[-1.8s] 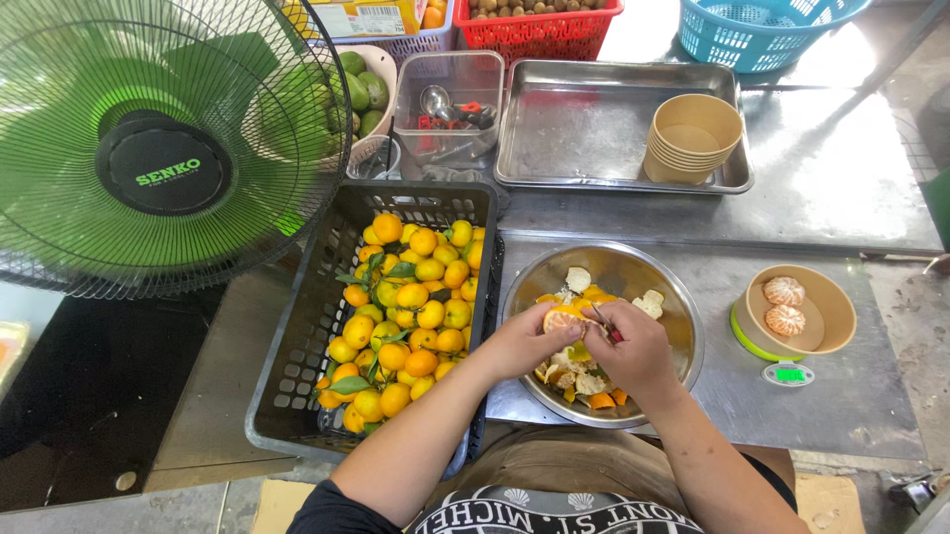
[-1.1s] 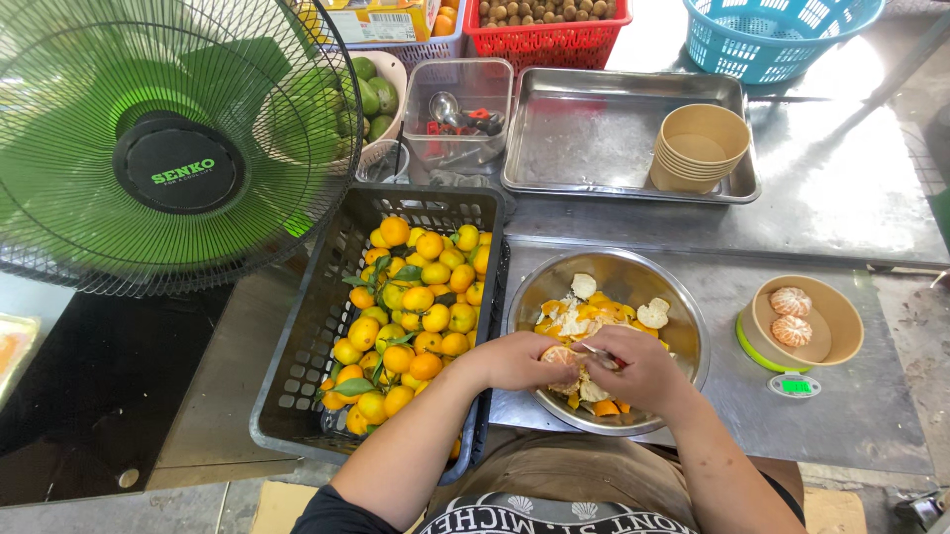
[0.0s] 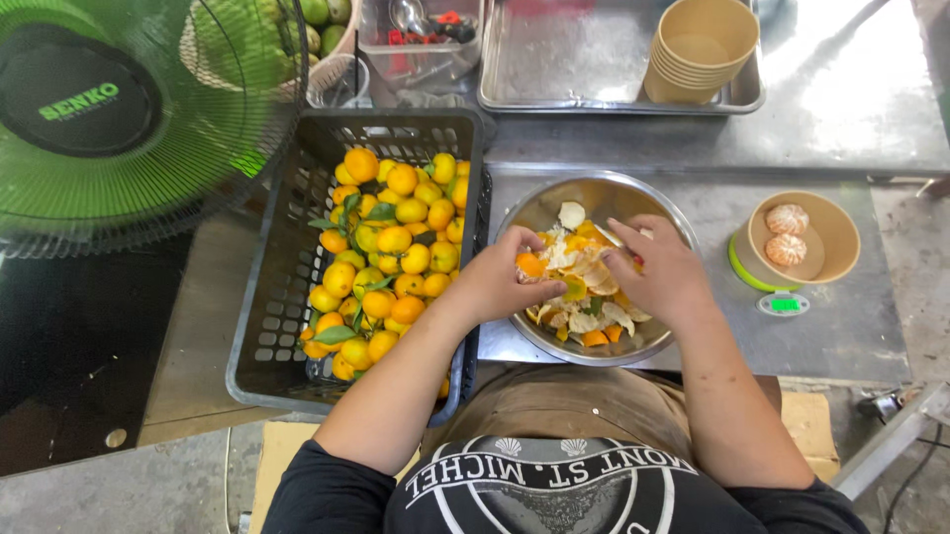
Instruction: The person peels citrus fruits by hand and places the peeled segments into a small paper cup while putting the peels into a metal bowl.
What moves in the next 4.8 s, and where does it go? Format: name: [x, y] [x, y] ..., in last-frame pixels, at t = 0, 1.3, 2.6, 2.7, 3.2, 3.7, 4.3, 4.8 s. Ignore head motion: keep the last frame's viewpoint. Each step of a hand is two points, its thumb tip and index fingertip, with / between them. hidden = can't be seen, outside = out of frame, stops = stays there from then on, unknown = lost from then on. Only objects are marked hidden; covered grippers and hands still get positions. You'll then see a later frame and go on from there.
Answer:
mandarin, mostly peeled: [530, 266] [547, 271] [548, 261] [554, 272] [556, 263] [557, 261] [540, 238] [542, 244]
small red-handled knife: [626, 252] [580, 279] [621, 268] [636, 257] [612, 269] [606, 274] [662, 252] [573, 274]
left hand: [560, 291]/[536, 248] [553, 300]/[550, 261] [574, 279]/[564, 257] [573, 291]/[569, 259] [568, 280]/[573, 224] [572, 280]/[568, 233] [536, 244]/[552, 229] [521, 232]/[547, 216]
right hand: [611, 258]/[614, 227] [557, 288]/[553, 259] [601, 250]/[598, 248] [614, 241]/[613, 237] [584, 274]/[582, 254] [579, 274]/[582, 275] [631, 239]/[627, 240] [575, 280]/[561, 233]

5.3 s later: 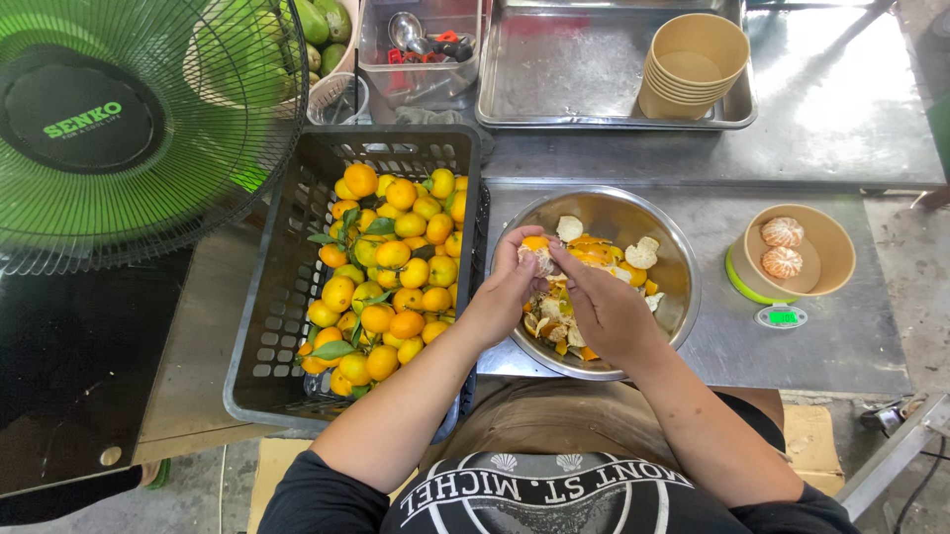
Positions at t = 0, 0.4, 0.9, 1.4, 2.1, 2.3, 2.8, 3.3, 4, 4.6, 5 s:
mandarin, mostly peeled: [536, 255] [545, 273] [542, 279] [545, 259] [550, 261] [551, 260] [543, 258] [550, 260] [555, 260] [570, 277] [613, 274]
small red-handled knife: [564, 279] [567, 283] [571, 288] [571, 282] [572, 275] [573, 275] [577, 278] [583, 280] [602, 281] [611, 284] [660, 276]
left hand: [529, 253]/[540, 231] [533, 256]/[559, 239] [531, 259]/[564, 251] [534, 270]/[551, 231] [551, 285]/[561, 236] [552, 283]/[556, 236] [541, 276]/[550, 232] [542, 268]/[555, 235] [556, 280]/[561, 235] [563, 299]/[564, 254] [551, 269]/[546, 266]
right hand: [570, 286]/[554, 249] [601, 265]/[593, 235] [577, 298]/[565, 255] [598, 281]/[599, 232] [578, 292]/[566, 250] [577, 287]/[570, 248] [586, 296]/[571, 255] [584, 287]/[569, 251] [588, 285]/[590, 268] [569, 298]/[577, 270] [615, 288]/[634, 257]

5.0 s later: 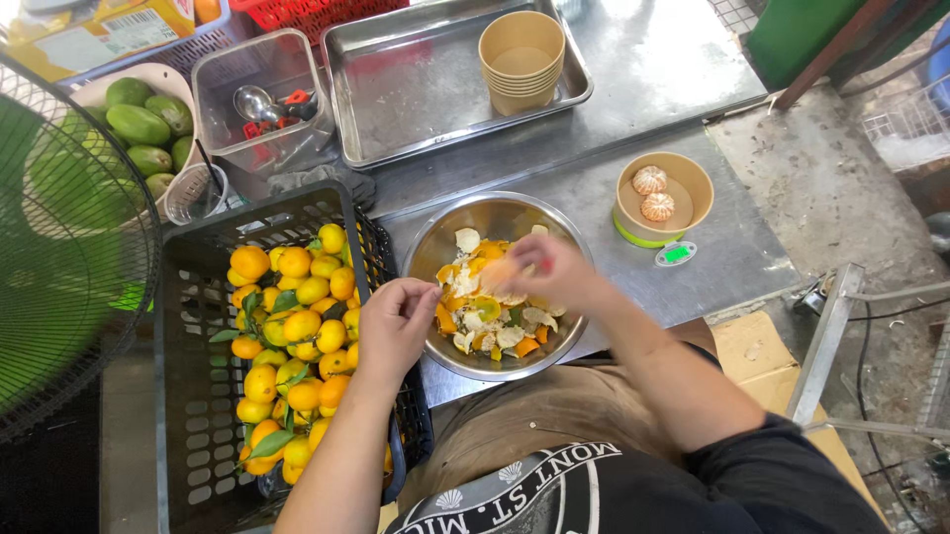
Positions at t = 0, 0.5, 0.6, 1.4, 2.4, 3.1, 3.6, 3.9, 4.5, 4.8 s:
mandarin, mostly peeled: [500, 276] [486, 296] [482, 299] [683, 198] [669, 189] stops
small red-handled knife: [543, 263] [527, 282] [521, 284] [680, 179] [681, 177] [680, 177] [664, 244] [654, 285] [636, 299] [646, 298]
left hand: [437, 293]/[432, 292] [461, 312]/[453, 295] [457, 309]/[453, 307] [469, 332]/[450, 336] [464, 346]/[450, 323] [461, 337]/[445, 333] [374, 304]/[362, 269] [211, 334]/[207, 327] [233, 344]/[227, 333] [236, 344]/[215, 329]
right hand: [507, 288]/[517, 252] [500, 302]/[492, 282] [491, 306]/[483, 286] [688, 195]/[682, 180] [674, 204]/[664, 174] [659, 222]/[679, 151] [637, 243]/[650, 228] [609, 287]/[625, 237] [604, 309]/[607, 253] [619, 315]/[618, 253]

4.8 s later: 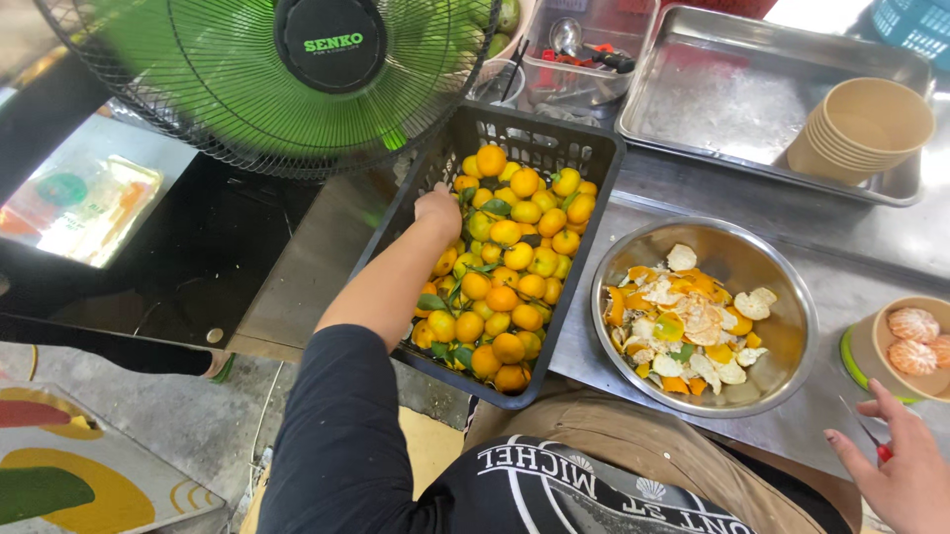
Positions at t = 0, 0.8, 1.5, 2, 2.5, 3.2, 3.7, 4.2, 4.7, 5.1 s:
small red-handled knife: [877, 444] [646, 310] [575, 307] [819, 348] [731, 321] [689, 307] [698, 309] [715, 332] [732, 354] [712, 348]
orange mandarin with skin: hidden [508, 261] [460, 250] [634, 269] [670, 267] [654, 282] [667, 291] [664, 290] [667, 279] [679, 285]
left hand: [453, 226]/[446, 205] [504, 253]/[520, 244] [477, 257]/[473, 235] [625, 236]/[654, 253] [652, 231]/[691, 248] [642, 254]/[675, 260] [660, 259]/[687, 270] [661, 250]/[691, 269] [682, 307]/[690, 253] [689, 316]/[716, 259]
right hand: [827, 437]/[875, 380] [594, 344]/[614, 252] [538, 319]/[534, 267] [798, 307]/[796, 302] [737, 323]/[735, 274] [683, 313]/[687, 274] [703, 309]/[703, 280] [751, 295]/[744, 271] [733, 319]/[703, 283] [705, 329]/[689, 285]

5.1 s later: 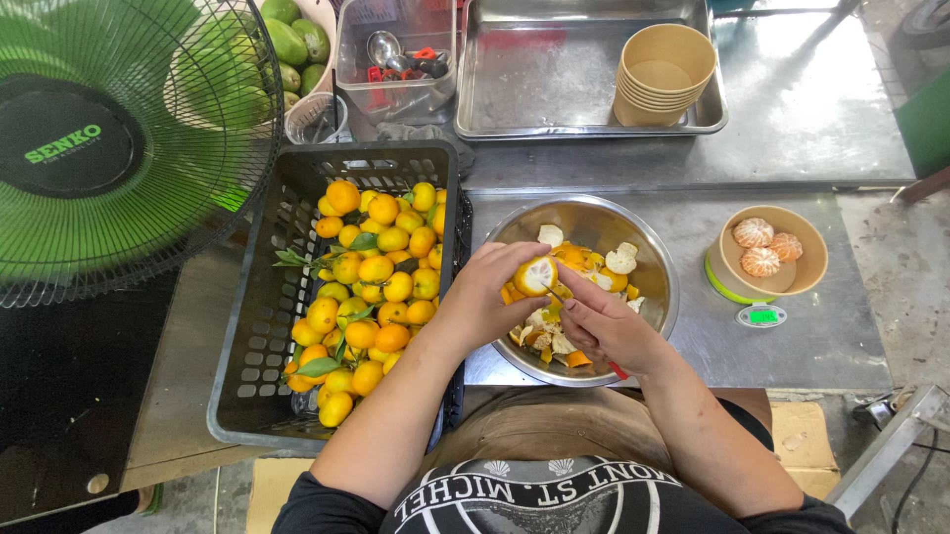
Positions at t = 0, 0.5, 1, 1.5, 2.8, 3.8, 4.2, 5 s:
small red-handled knife: [582, 320] [572, 294] [586, 318] [564, 304] [557, 292] [562, 297] [584, 312] [573, 315]
orange mandarin with skin: [534, 274] [536, 260] [525, 268] [524, 266] [524, 263] [524, 264] [502, 265] [521, 275]
left hand: [546, 303]/[548, 246] [524, 258]/[550, 257] [535, 295]/[534, 241] [534, 294]/[530, 236] [505, 258]/[534, 246] [530, 280]/[537, 239] [533, 281]/[518, 236] [533, 302]/[532, 243]
right hand: [571, 306]/[549, 267] [561, 303]/[557, 254] [582, 300]/[556, 264] [561, 306]/[545, 267] [550, 304]/[547, 255] [556, 304]/[547, 261] [580, 287]/[559, 250] [564, 304]/[546, 271]

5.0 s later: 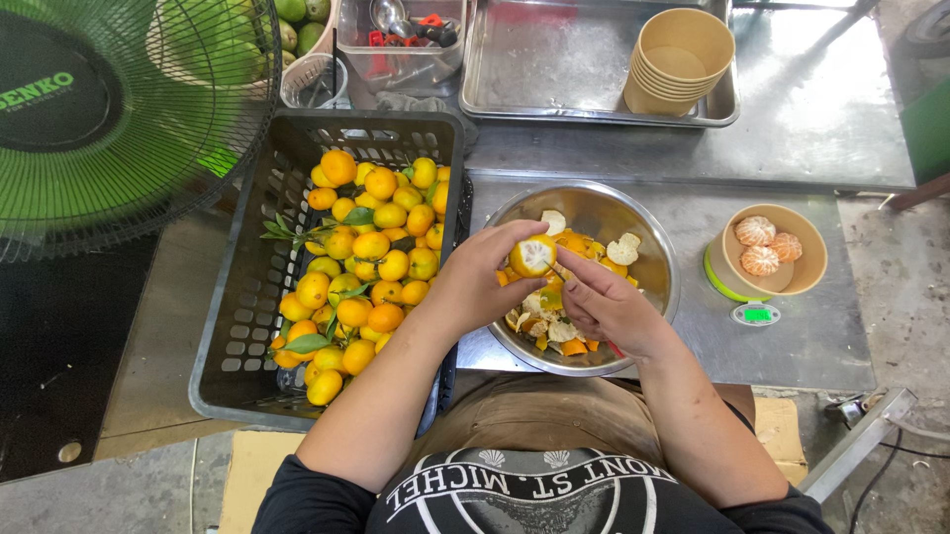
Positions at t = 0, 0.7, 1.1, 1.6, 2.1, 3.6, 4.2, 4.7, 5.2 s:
small red-handled knife: [579, 298] [574, 284] [564, 283] [566, 285] [565, 280] [566, 277] [567, 275] [590, 287] [589, 287]
left hand: [543, 283]/[547, 222] [540, 267]/[529, 215] [544, 272]/[535, 223] [547, 274]/[537, 225] [549, 277]/[541, 229] [550, 295]/[550, 230] [551, 288]/[546, 220] [555, 293]/[542, 242] [550, 298]/[544, 246]
right hand: [571, 287]/[553, 253] [571, 288]/[574, 239] [562, 290]/[559, 242] [566, 292]/[560, 248] [564, 287]/[560, 246] [569, 285]/[556, 255] [569, 281]/[559, 245] [566, 281]/[563, 246] [568, 279]/[568, 261]

